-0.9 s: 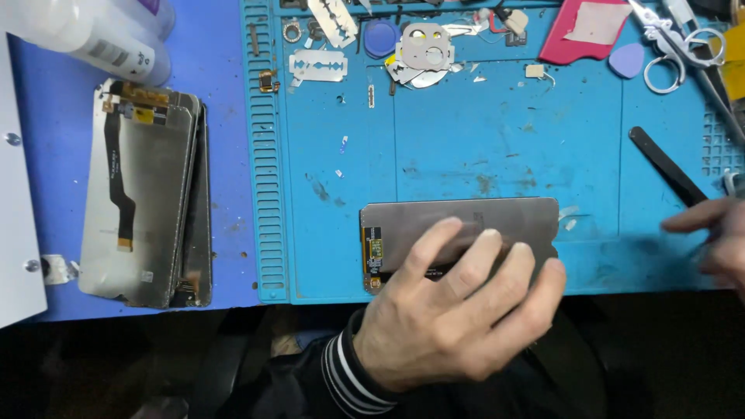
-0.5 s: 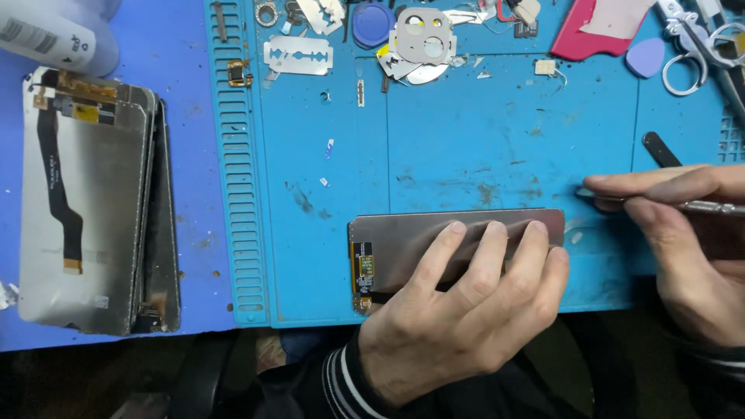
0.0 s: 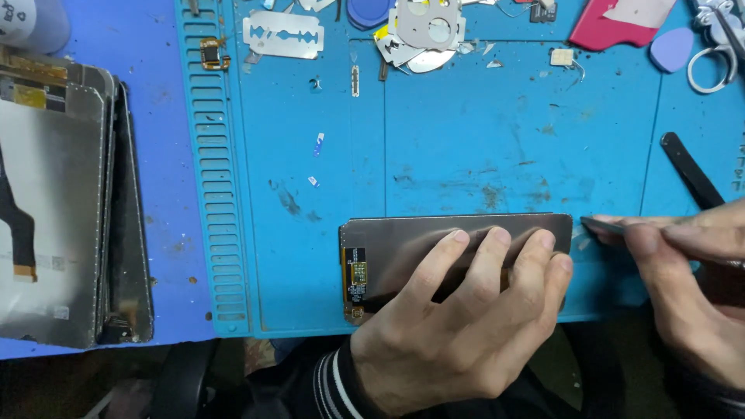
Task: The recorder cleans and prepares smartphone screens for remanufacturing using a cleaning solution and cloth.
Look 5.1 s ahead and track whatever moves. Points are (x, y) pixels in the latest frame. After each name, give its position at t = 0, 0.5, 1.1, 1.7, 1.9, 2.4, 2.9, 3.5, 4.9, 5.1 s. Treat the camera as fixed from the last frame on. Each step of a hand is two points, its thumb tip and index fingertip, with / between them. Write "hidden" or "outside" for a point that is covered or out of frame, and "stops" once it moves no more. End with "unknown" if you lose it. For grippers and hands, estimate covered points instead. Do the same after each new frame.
metal precision knife: (675, 241) (669, 247) (669, 250) (662, 236) (663, 236) (672, 236) (660, 225) (667, 223) (647, 222) (646, 217)
left hand: (566, 274)/(561, 259) (567, 271)/(560, 254) (567, 276)/(559, 255) (565, 279)/(557, 259) (567, 273)/(559, 260) (559, 281)/(557, 263) (560, 290)/(558, 263) (562, 287)/(558, 267) (571, 292)/(566, 263) (570, 296)/(567, 264)
right hand: (637, 222)/(656, 232) (629, 229)/(643, 238) (631, 223)/(636, 252) (622, 221)/(597, 219) (656, 243)/(617, 219) (660, 227)/(615, 218) (625, 215)/(595, 215) (632, 206)/(604, 213) (601, 222)/(585, 226) (590, 217)/(573, 221)

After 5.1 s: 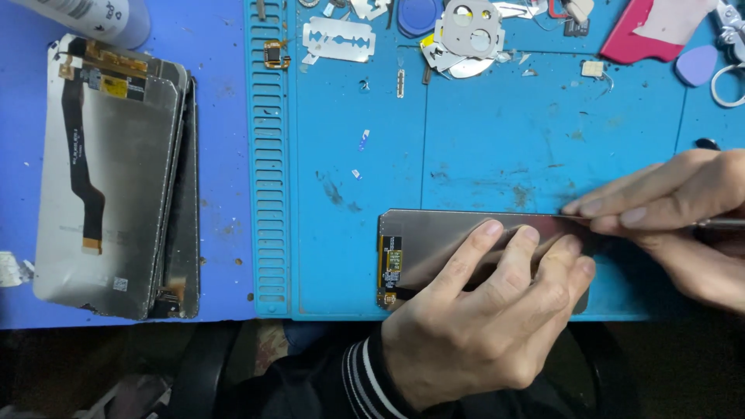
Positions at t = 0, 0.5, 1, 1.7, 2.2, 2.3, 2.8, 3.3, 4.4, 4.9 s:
left hand: (589, 286)/(587, 257) (589, 279)/(581, 257) (592, 274)/(584, 259) (585, 331)/(584, 304) unknown
right hand: (606, 221)/(589, 225) (617, 222)/(607, 225) (625, 220)/(607, 220) unknown

